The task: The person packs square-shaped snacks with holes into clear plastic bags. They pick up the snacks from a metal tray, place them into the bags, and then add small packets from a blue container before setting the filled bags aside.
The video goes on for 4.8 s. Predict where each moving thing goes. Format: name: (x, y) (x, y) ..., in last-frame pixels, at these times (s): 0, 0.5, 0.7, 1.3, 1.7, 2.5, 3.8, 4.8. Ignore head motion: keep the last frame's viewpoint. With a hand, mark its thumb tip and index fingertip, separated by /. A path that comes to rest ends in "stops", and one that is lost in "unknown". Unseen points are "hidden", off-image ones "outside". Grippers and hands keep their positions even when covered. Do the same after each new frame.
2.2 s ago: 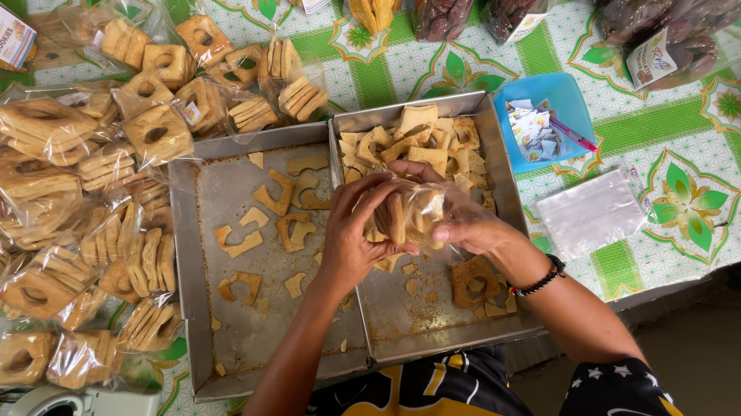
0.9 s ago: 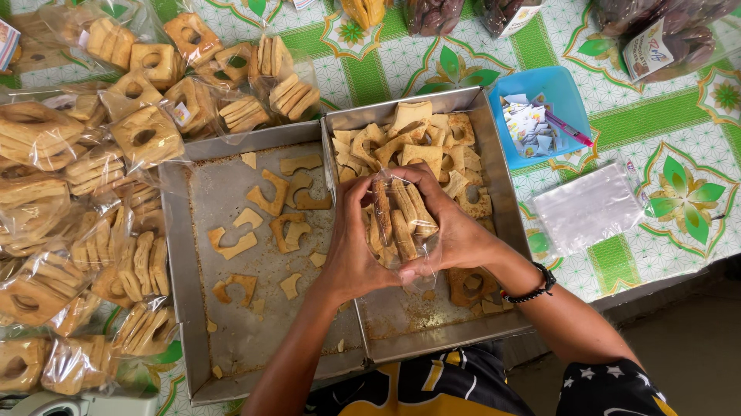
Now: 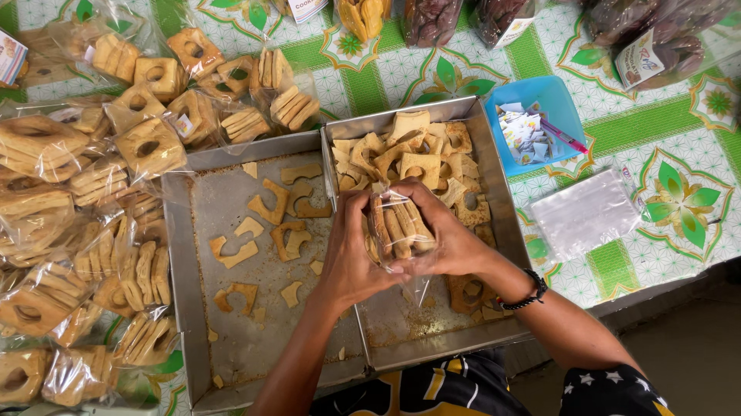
filled clear bag of square snacks: (399, 225) (399, 218) (398, 217) (398, 223) (370, 205) (357, 204) (378, 209) (192, 77)
small white label packet: hidden hidden hidden hidden hidden (523, 134) (389, 224) hidden
left hand: (415, 273)/(373, 189) (418, 254)/(374, 187) (416, 252)/(375, 189) (364, 214)/(371, 190) (339, 197)/(348, 181) (329, 198)/(335, 177) (363, 212)/(353, 177) (173, 68)/(181, 70)
right hand: (393, 270)/(388, 189) (393, 254)/(389, 183) (392, 252)/(388, 184) (415, 211)/(389, 187) (464, 179)/(454, 182) (519, 142)/(519, 130) (409, 222)/(411, 217) (490, 182)/(488, 178)

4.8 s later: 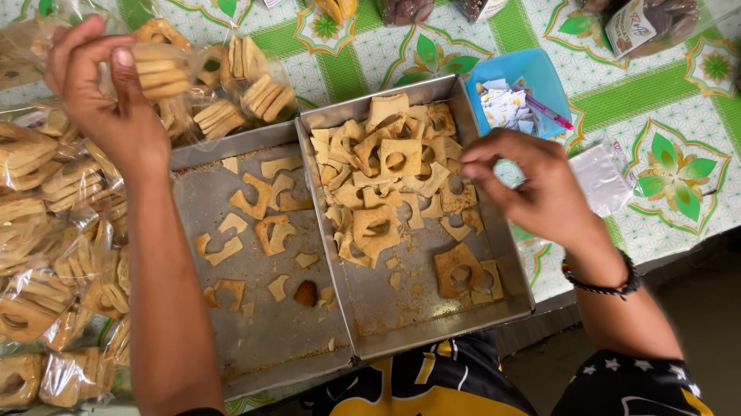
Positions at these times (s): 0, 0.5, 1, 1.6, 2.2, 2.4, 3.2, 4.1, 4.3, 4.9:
filled clear bag of square snacks: (156, 72) (155, 77) (176, 63) stops
clear plastic bag: hidden (579, 189) (578, 184) (567, 191) (368, 227) (352, 195) (355, 203) (361, 192) (364, 196) (339, 189)
left hand: (134, 63)/(143, 64) (150, 116)/(122, 79) (236, 137)/(192, 116) (365, 209)/(379, 203) (351, 202)/(342, 183) (329, 196)/(324, 187) (342, 206)/(330, 198) (326, 202)/(317, 179) (322, 195)/(323, 188) (277, 190)/(284, 189)
right hand: (470, 167)/(467, 163) (548, 209)/(557, 198) (555, 210)/(558, 212) (570, 193)/(577, 198) (384, 257)/(389, 252) (409, 211)/(411, 206) (410, 202)/(404, 200) (408, 198)/(387, 172) (395, 194)/(375, 167) (368, 239)/(357, 223)

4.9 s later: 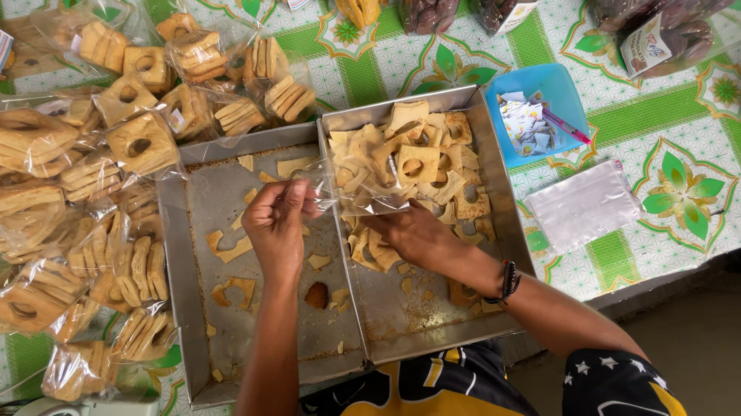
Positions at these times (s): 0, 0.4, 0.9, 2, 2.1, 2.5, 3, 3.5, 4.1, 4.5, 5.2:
clear plastic bag: (359, 187) (365, 188) (376, 180) (389, 203) (389, 204) (389, 181) (399, 193) (409, 190) (393, 168) (379, 163) (371, 169)
pale square snack with hole: hidden (449, 155) (439, 178) (480, 150) (479, 150) (454, 164) (446, 183) (448, 179) (387, 167) (364, 168) (347, 180)
pale square snack with hole: (418, 164) hidden hidden hidden hidden hidden hidden hidden hidden hidden (442, 154)
left hand: (297, 185)/(303, 184) (309, 187)/(317, 185) (317, 188)/(323, 183) (333, 196)/(346, 199) (339, 198)/(350, 200) (339, 190)/(344, 179) (346, 191)/(348, 186) (385, 211)/(329, 148) (353, 178)/(360, 160) (339, 173)/(357, 168) (319, 172)/(338, 168)
right hand: (381, 238)/(371, 222) (461, 162)/(476, 142) (453, 174)/(460, 155) (505, 148)/(519, 134) (501, 149)/(516, 133) (475, 160)/(485, 139) (463, 169)/(469, 152) (469, 157)/(477, 164) (430, 154)/(437, 153) (432, 169)/(419, 164) (437, 159)/(443, 139)

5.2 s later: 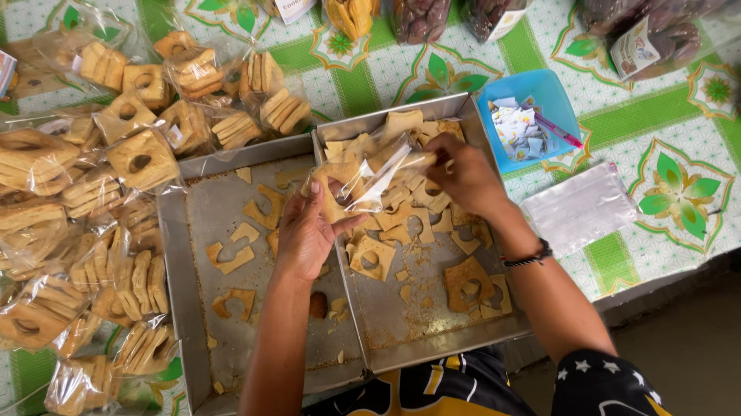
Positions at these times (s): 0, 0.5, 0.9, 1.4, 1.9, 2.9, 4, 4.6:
clear plastic bag: (365, 179) (370, 184) (373, 188) (385, 189) (391, 182) (396, 177) (389, 173) (392, 167)
pale square snack with hole: (342, 191) (347, 196) (348, 198) (360, 195) (368, 197) (379, 191) hidden hidden
pale square snack with hole: (434, 162) (442, 140) (438, 158) (413, 181) (425, 162) (420, 163) (376, 181) (375, 179)
left hand: (313, 184)/(332, 179) (319, 187)/(335, 186) (318, 189)/(339, 187) (347, 190)/(353, 165) (351, 191)/(357, 167) (365, 179)/(373, 156) (346, 159)/(371, 148) (381, 186)/(365, 160)
right hand: (430, 166)/(435, 147) (452, 155)/(460, 134) (451, 170)/(448, 143) (438, 176)/(449, 169) (451, 158)/(459, 152) (447, 149)/(452, 146) (431, 178)/(429, 181) (464, 111)/(456, 131)

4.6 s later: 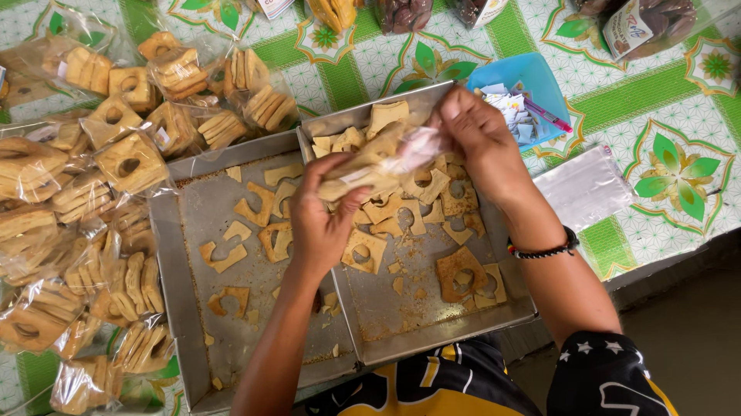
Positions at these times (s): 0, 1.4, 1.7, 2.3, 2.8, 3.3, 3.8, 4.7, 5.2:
clear plastic bag: (376, 162) (326, 178) (330, 180) (362, 190) (366, 198) (366, 175) (362, 186) (367, 183) (384, 174)
pale square snack with hole: (359, 176) (312, 187) (316, 189) hidden hidden hidden hidden hidden hidden
golden square snack with hole: hidden (426, 169) (422, 143) (388, 180) (355, 200) (359, 174) (357, 185) (363, 183) (383, 176)
left hand: (366, 182)/(349, 156) (288, 183)/(297, 168) (295, 182)/(304, 167) (346, 189)/(345, 169) (342, 184)/(353, 168) (326, 151)/(309, 124) (245, 79)/(259, 51) (71, 174)/(57, 163) (63, 160)/(39, 154)
right hand: (446, 102)/(439, 123) (433, 165)/(428, 145) (446, 141)/(444, 118) (422, 154)/(422, 153) (413, 173)/(410, 181) (404, 163)/(402, 177) (392, 170)/(397, 173) (395, 169)/(401, 168) (412, 153)/(413, 164)

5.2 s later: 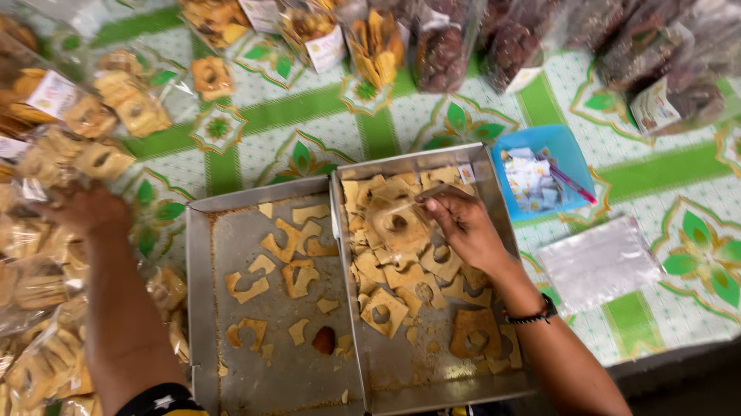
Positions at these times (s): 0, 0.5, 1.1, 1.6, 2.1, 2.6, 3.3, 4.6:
clear plastic bag: (401, 222) (406, 243) (424, 236) (398, 224) (351, 228) (359, 242) (405, 257) (346, 252)
golden square snack with hole: (399, 224) (405, 243) (424, 239) (388, 230) (333, 236) (342, 253) (383, 270) (332, 258)
dark brown square snack with hole: (476, 335) (476, 335) (476, 335) (476, 335) (476, 335) (464, 336) (509, 247) (331, 265)
clear bag of orange-brown square snacks: (212, 77) (165, 100) (80, 180) (133, 256) stops
left hand: (112, 189)/(93, 183) (208, 108)/(186, 81) (165, 171)/(138, 156) (357, 227)/(347, 183) (362, 267)/(317, 213) (366, 279)/(327, 229) (402, 301)/(372, 244) (341, 284)/(330, 235)
right hand: (428, 205)/(429, 214) (438, 221)/(428, 216) (476, 210)/(448, 209) (496, 215)/(465, 196) (468, 259)/(451, 232) (471, 328)/(456, 298) (539, 253)/(540, 236) (403, 276)/(374, 255)

